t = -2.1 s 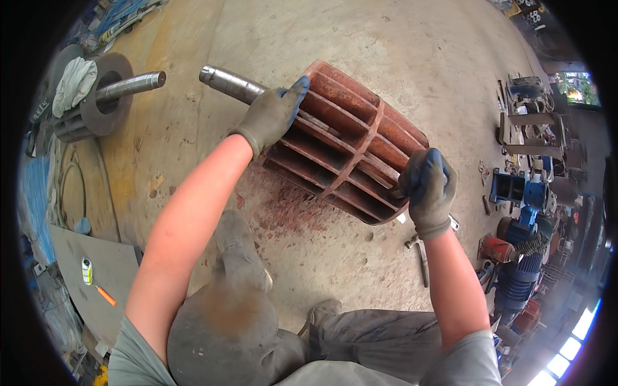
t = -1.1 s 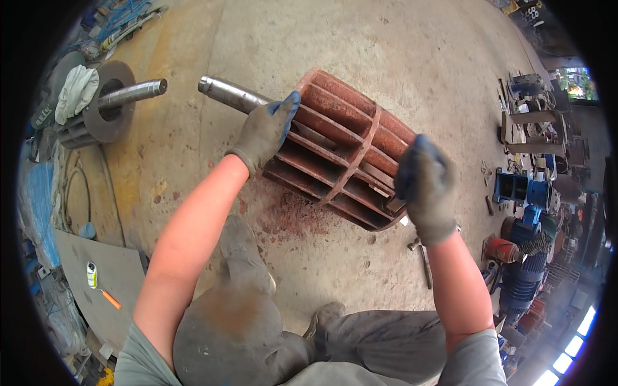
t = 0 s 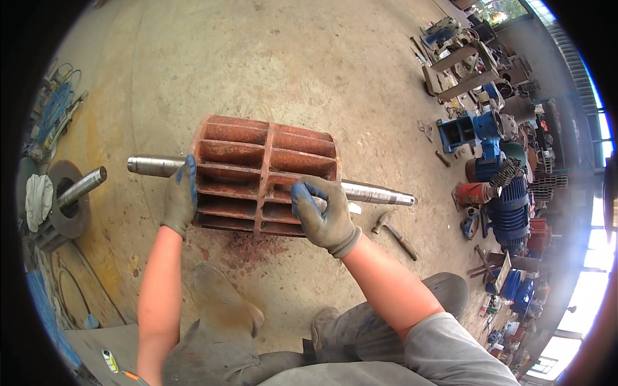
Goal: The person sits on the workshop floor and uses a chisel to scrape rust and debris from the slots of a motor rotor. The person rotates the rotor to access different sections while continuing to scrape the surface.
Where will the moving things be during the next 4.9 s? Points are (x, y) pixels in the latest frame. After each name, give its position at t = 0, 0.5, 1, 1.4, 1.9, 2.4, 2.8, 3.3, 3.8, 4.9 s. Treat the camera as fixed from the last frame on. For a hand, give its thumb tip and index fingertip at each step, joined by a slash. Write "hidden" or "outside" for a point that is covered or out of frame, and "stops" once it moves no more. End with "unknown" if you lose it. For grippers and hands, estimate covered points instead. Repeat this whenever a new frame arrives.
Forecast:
flat steel chisel: (311, 201) (321, 205) (324, 212) (326, 205) (318, 210) (327, 209) (323, 208) (325, 209) (323, 213) (334, 203)
left hand: (188, 158)/(199, 161) (190, 160)/(199, 165) (195, 149)/(199, 178) (193, 151)/(199, 175) (191, 152)/(199, 167) (190, 153)/(196, 174) (189, 153)/(196, 174) (191, 154)/(197, 175) (192, 152)/(199, 174) (189, 155)/(201, 171)
right hand: (293, 189)/(299, 205) (307, 194)/(306, 205) (403, 187)/(374, 211) (384, 164)/(368, 196) (376, 157)/(362, 188) (375, 152)/(364, 183) (371, 145)/(362, 175) (377, 155)/(360, 184) (393, 183)/(367, 209) (395, 145)/(378, 179)

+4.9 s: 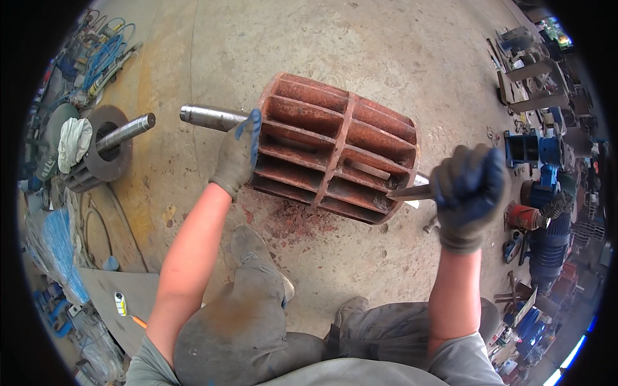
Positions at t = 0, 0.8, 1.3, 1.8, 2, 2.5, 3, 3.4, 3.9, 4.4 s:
flat steel chisel: (413, 193) (402, 198) (393, 202) (360, 189) (349, 178) (347, 167) (356, 172) (367, 177) (389, 179) (370, 172)
left hand: (254, 110)/(263, 130) (245, 120)/(257, 124) (250, 119)/(258, 134) (258, 108)/(261, 132) (264, 97)/(264, 128) (267, 91)/(264, 124) (264, 91)/(265, 121) (263, 91)/(264, 121) (254, 89)/(267, 113) (251, 87)/(266, 109)
right hand: (487, 147)/(464, 178) (468, 150)/(445, 178) (455, 162)/(434, 189) (433, 171)/(400, 197) (431, 141)/(395, 168) (419, 140)/(386, 168) (406, 167)/(380, 181) (441, 204)/(410, 214) (462, 200)/(428, 214) (430, 186)/(398, 203)

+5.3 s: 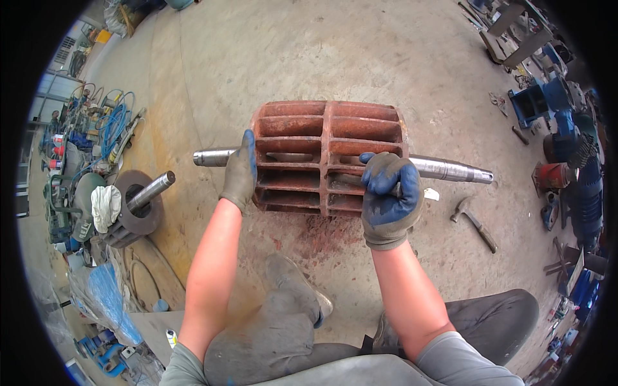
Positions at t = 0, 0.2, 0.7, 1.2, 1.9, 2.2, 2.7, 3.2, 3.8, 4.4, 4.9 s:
flat steel chisel: (354, 181) (355, 181) (365, 179) (357, 178) (353, 179) (340, 177) (355, 170) (340, 189) (325, 189) (329, 184) (346, 180)
left hand: (242, 131)/(266, 144) (247, 134)/(265, 142) (241, 133)/(265, 142) (244, 133)/(266, 143) (249, 132)/(265, 155) (251, 134)/(265, 159) (252, 137)/(263, 161) (250, 142)/(266, 163) (255, 137)/(266, 157) (252, 136)/(268, 158) (253, 136)/(265, 163)
right hand: (418, 170)/(392, 191) (430, 167)/(403, 190) (434, 151)/(410, 183) (433, 143)/(413, 176) (414, 116)/(384, 154) (401, 95)/(373, 132) (436, 114)/(402, 144) (407, 134)/(382, 168) (388, 114)/(364, 153) (399, 109)/(375, 144) (417, 128)/(385, 159)

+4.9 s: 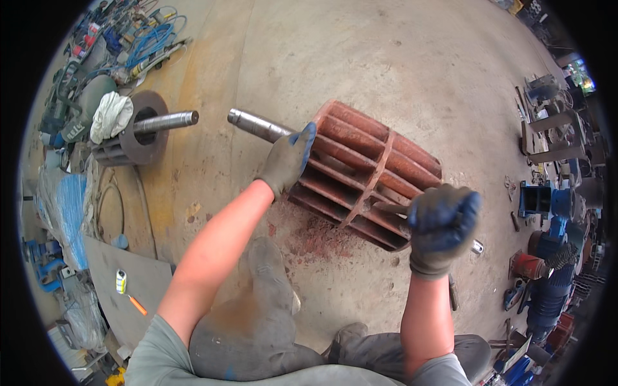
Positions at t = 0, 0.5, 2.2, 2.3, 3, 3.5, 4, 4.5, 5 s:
rusty red slotted rotor with steel shaft: (367, 176) (367, 173) (367, 175) (368, 175) (353, 177) stops
flat steel chisel: (395, 208) (378, 199) (377, 206) (376, 206) (355, 183) (337, 187) (350, 190) (341, 189) (345, 173)
left hand: (313, 124)/(304, 152) (318, 119)/(306, 149) (319, 120)/(308, 152) (319, 119)/(308, 152) (326, 118)/(317, 151) (328, 117)/(320, 149) (330, 119)/(321, 148) (327, 116)/(318, 148) (327, 119)/(317, 154)
right hand: (469, 194)/(435, 206) (437, 177)/(411, 198) (445, 168)/(415, 188) (434, 164)/(406, 185) (441, 160)/(404, 180) (393, 127)/(368, 158) (427, 184)/(394, 194) (376, 113)/(364, 148) (378, 94)/(359, 134)

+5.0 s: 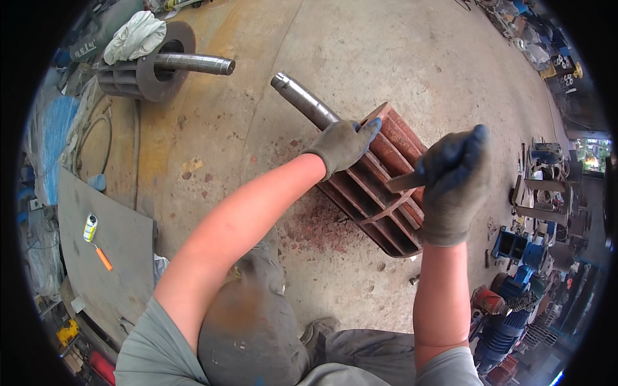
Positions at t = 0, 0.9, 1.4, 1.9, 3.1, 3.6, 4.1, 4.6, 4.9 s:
rusty red slotted rotor with steel shaft: (387, 181) (386, 181) (390, 178) (401, 179) (413, 184) (414, 186) (415, 186) (410, 180) (411, 182)
flat steel chisel: (407, 181) (405, 180) (393, 194) (396, 200) (385, 206) (379, 201) (397, 200) (381, 187) (377, 179)
left hand: (380, 121)/(353, 148) (379, 121)/(354, 149) (378, 122)/(352, 148) (370, 127)/(346, 151) (369, 122)/(345, 144) (367, 124)/(344, 144) (324, 117)/(328, 129) (329, 134)/(336, 140) (333, 129)/(336, 136)
right hand: (460, 129)/(430, 153) (461, 122)/(432, 144) (448, 151)/(422, 170) (472, 184)/(441, 193) (327, 240)/(337, 236) (322, 229)/(333, 227) (440, 216)/(408, 224) (435, 221)/(401, 224) (420, 223)/(383, 219)

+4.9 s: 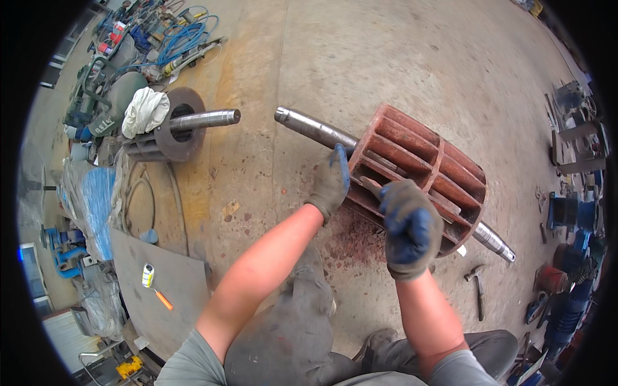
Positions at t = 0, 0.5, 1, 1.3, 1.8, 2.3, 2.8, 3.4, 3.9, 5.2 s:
rusty red slotted rotor with steel shaft: (414, 179) (414, 179) (415, 178) (416, 176) (431, 162) (435, 163) (451, 155) (448, 151) (445, 152) (457, 139)
flat steel chisel: (374, 187) (369, 178) (374, 174) (373, 171) (400, 156) (396, 163) (411, 145) (409, 125) (413, 133) (417, 133)
left hand: (340, 146)/(349, 151) (342, 144)/(349, 147) (344, 143)/(350, 147) (345, 138)/(351, 145) (378, 129)/(367, 140) (387, 130)/(369, 142) (387, 112)/(368, 122) (392, 106)/(373, 123) stops
right hand: (426, 222)/(393, 226) (416, 190)/(393, 206) (421, 176)/(396, 186) (421, 179)/(397, 191) (451, 155)/(430, 164) (447, 173)/(429, 178) (461, 168)/(436, 164) (458, 155)/(434, 153) (456, 161)/(431, 157) (475, 146)/(450, 146)

